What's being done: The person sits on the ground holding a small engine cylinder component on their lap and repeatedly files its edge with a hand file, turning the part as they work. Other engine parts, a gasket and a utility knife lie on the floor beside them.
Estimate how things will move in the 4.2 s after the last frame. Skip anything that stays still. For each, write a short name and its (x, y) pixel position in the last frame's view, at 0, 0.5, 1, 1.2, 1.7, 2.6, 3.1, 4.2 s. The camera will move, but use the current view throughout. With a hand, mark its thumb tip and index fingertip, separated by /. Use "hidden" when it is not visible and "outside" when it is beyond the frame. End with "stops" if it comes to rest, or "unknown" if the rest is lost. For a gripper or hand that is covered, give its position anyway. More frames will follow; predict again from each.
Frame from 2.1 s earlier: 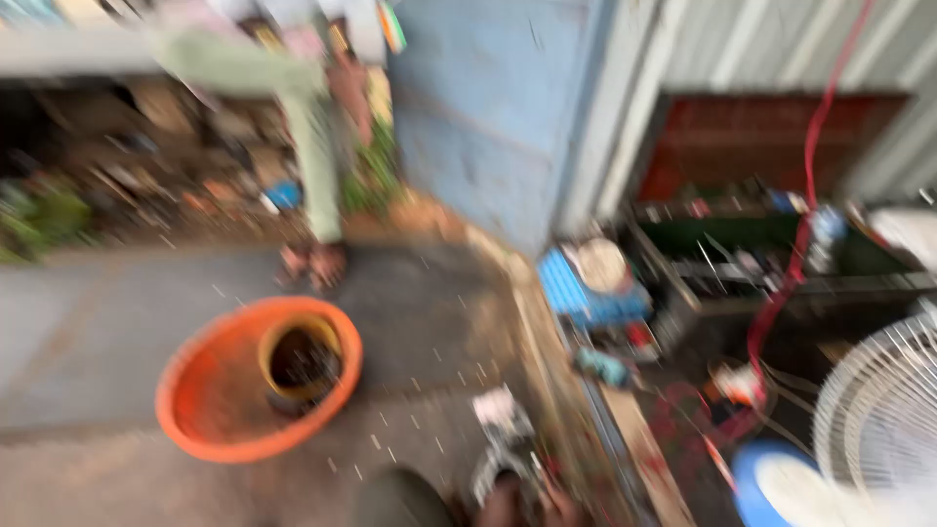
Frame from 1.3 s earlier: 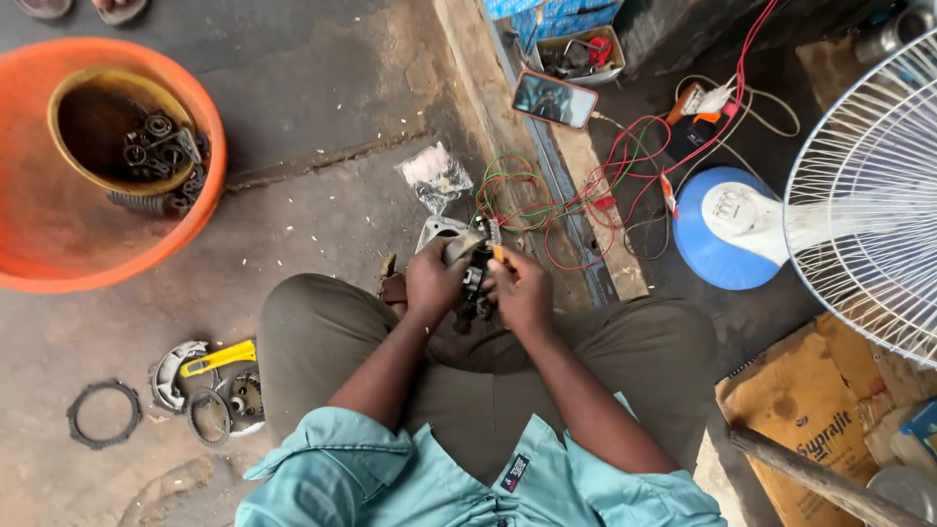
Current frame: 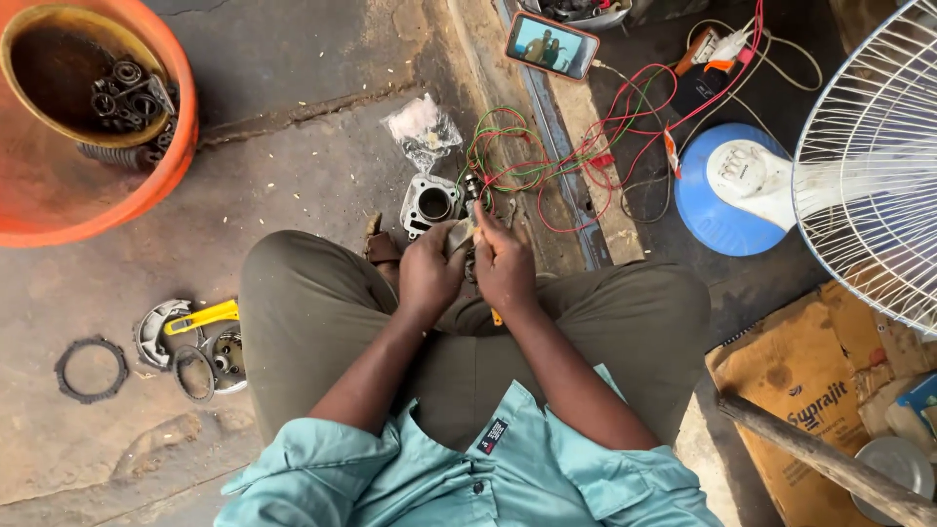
small grey metal engine piston: (458, 236) (464, 242) (459, 243) (459, 243) (462, 251) (462, 225) (453, 205) (454, 236)
orange-handled file blade tool: (485, 252) (489, 252) (485, 258) (482, 257) (487, 255) (485, 235) (484, 232) (485, 261)
left hand: (463, 242)/(456, 218) (462, 247)/(459, 224) (464, 252)/(457, 227) (463, 256)/(460, 229) (468, 257)/(461, 232) (463, 265)/(455, 245) (463, 234)/(452, 218) (465, 246)/(462, 221)
right hand: (481, 236)/(481, 202) (481, 239)/(479, 207) (478, 243)/(476, 210) (480, 240)/(479, 209) (483, 241)/(480, 210) (483, 252)/(481, 223) (480, 223)/(472, 201) (480, 237)/(478, 209)

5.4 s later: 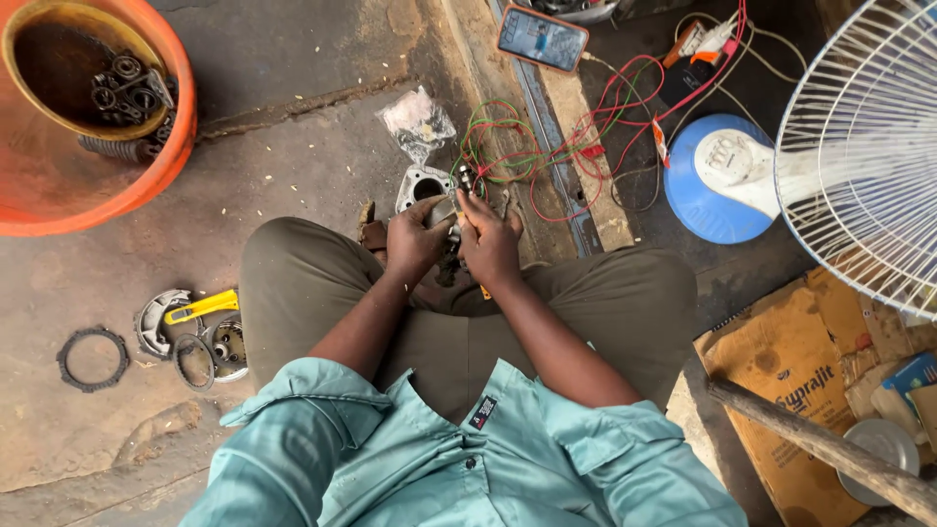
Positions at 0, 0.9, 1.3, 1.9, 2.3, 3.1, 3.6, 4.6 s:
small grey metal engine piston: (439, 214) (443, 161) (444, 200) (443, 205) (445, 209) (443, 202) (448, 207) (444, 200)
orange-handled file blade tool: (470, 237) (476, 161) (473, 213) (470, 222) (474, 223) (480, 222) (471, 208) (471, 208)
left hand: (453, 221)/(447, 199) (476, 231)/(463, 223) (455, 223)/(445, 207) (452, 215)/(446, 195) (453, 220)/(448, 196) (446, 213)/(443, 190) (445, 221)/(444, 196) (437, 208)/(434, 188)
right hand: (464, 215)/(460, 186) (469, 182)/(467, 181) (475, 221)/(471, 189) (468, 213)/(467, 183) stops

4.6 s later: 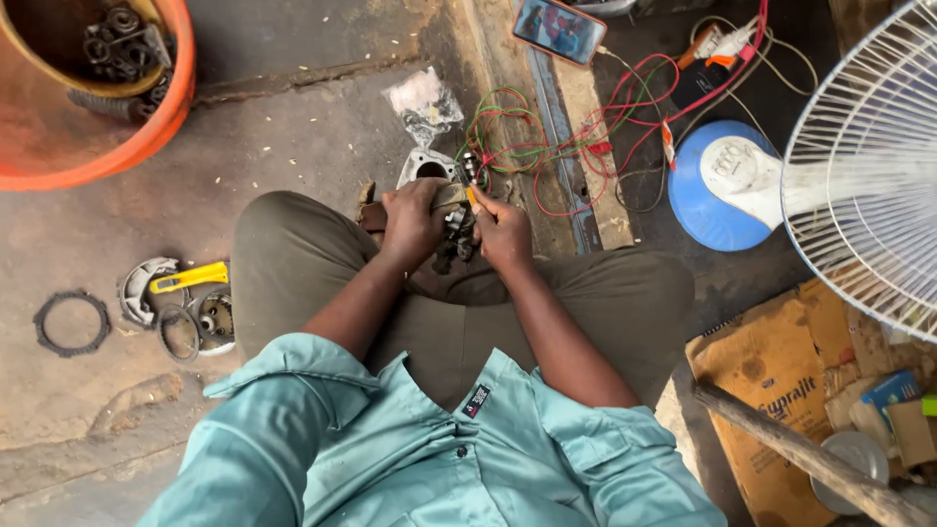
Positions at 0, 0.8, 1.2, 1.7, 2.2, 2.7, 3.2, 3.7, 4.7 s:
orange-handled file blade tool: (474, 205) (476, 204) (468, 199) (466, 212) (465, 208) (465, 208) (469, 209) (499, 213) (479, 197)
left hand: (441, 204)/(439, 183) (441, 202)/(443, 184) (445, 197)/(440, 177) (445, 195)/(437, 178) (444, 195)/(436, 177) (441, 195)/(434, 176) (448, 201)/(437, 184) (442, 186)/(448, 183) (429, 187)/(436, 189)
right hand: (472, 209)/(469, 187) (472, 207)/(469, 183) (465, 209)/(469, 173) (465, 215)/(464, 183) (463, 214)/(460, 181) (464, 209)/(460, 183) (469, 210)/(462, 191) (495, 206)/(497, 183) (478, 211)/(484, 177)

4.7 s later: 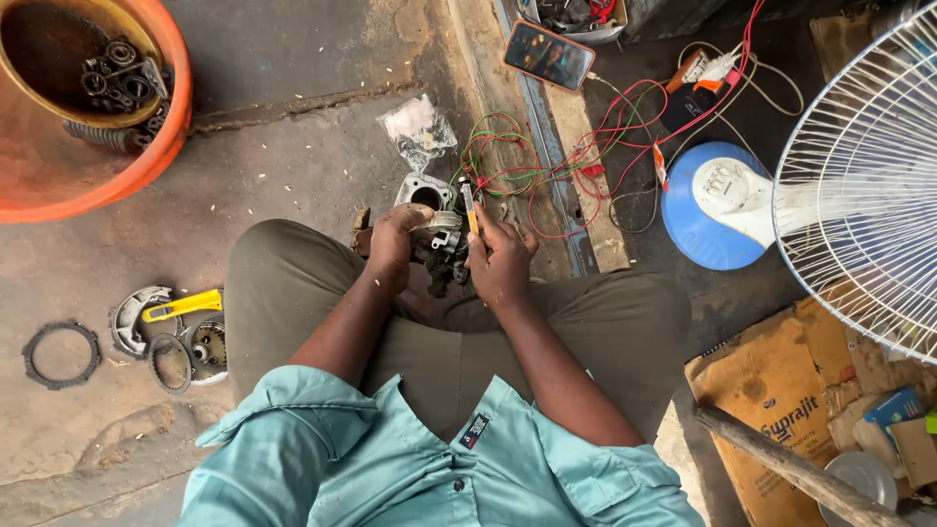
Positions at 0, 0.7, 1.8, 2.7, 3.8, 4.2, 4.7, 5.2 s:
small grey metal engine piston: (441, 225) (437, 207) (447, 230) (441, 230) (439, 231) (441, 227) (442, 232) (443, 237)
orange-handled file blade tool: (473, 222) (470, 229) (463, 235) (459, 238) stops
left hand: (423, 212)/(430, 214) (432, 214)/(440, 208) (453, 231)/(462, 224) (444, 223)/(452, 228) (443, 225)/(449, 229) (435, 223)/(447, 230) (445, 230)/(453, 232) (447, 230)/(454, 232)
right hand: (472, 237)/(478, 204) (470, 240)/(476, 201) (466, 242)/(462, 210) (462, 247)/(457, 214) stops

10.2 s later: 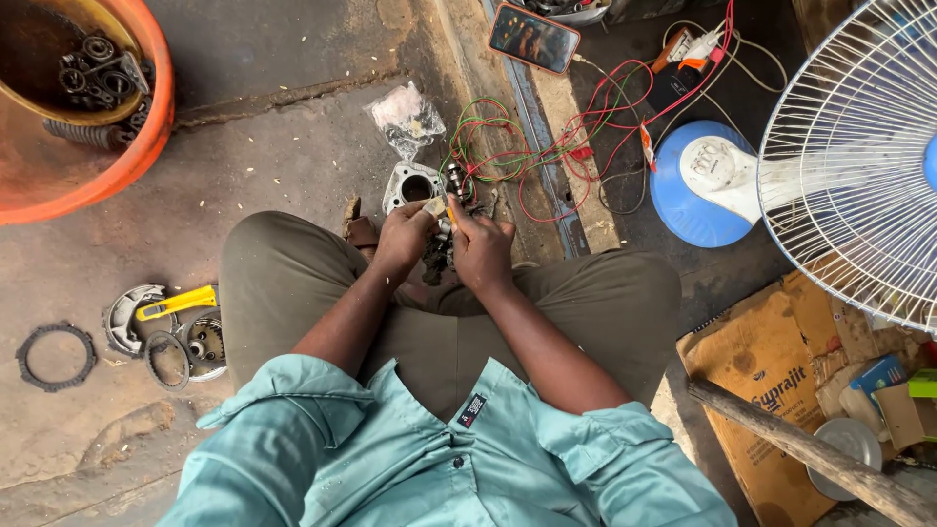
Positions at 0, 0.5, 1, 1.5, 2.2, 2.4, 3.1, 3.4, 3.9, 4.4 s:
small grey metal engine piston: (433, 209) (435, 208) (429, 211) (424, 204) (430, 183) (425, 186) (436, 206) (439, 207) (434, 203) (440, 209)
orange-handled file blade tool: (454, 221) (453, 219) (445, 221) (394, 264) (472, 202) (468, 187) (460, 208) stops
left hand: (429, 214)/(443, 212) (441, 218)/(447, 210) (434, 213)/(442, 215) (432, 222)/(425, 201) (435, 198)/(416, 171) (438, 202)/(430, 180) (445, 209)/(439, 198) (444, 215)/(437, 202) (445, 213)/(436, 205) (447, 221)/(444, 206)
right hand: (457, 228)/(453, 195) (458, 227)/(453, 192) (451, 231)/(441, 199) (442, 257)/(437, 242) (473, 210)/(473, 194) (467, 207)/(471, 172) (463, 213)/(460, 179) (460, 216)/(454, 183) (462, 217)/(457, 186) (467, 215)/(463, 184)

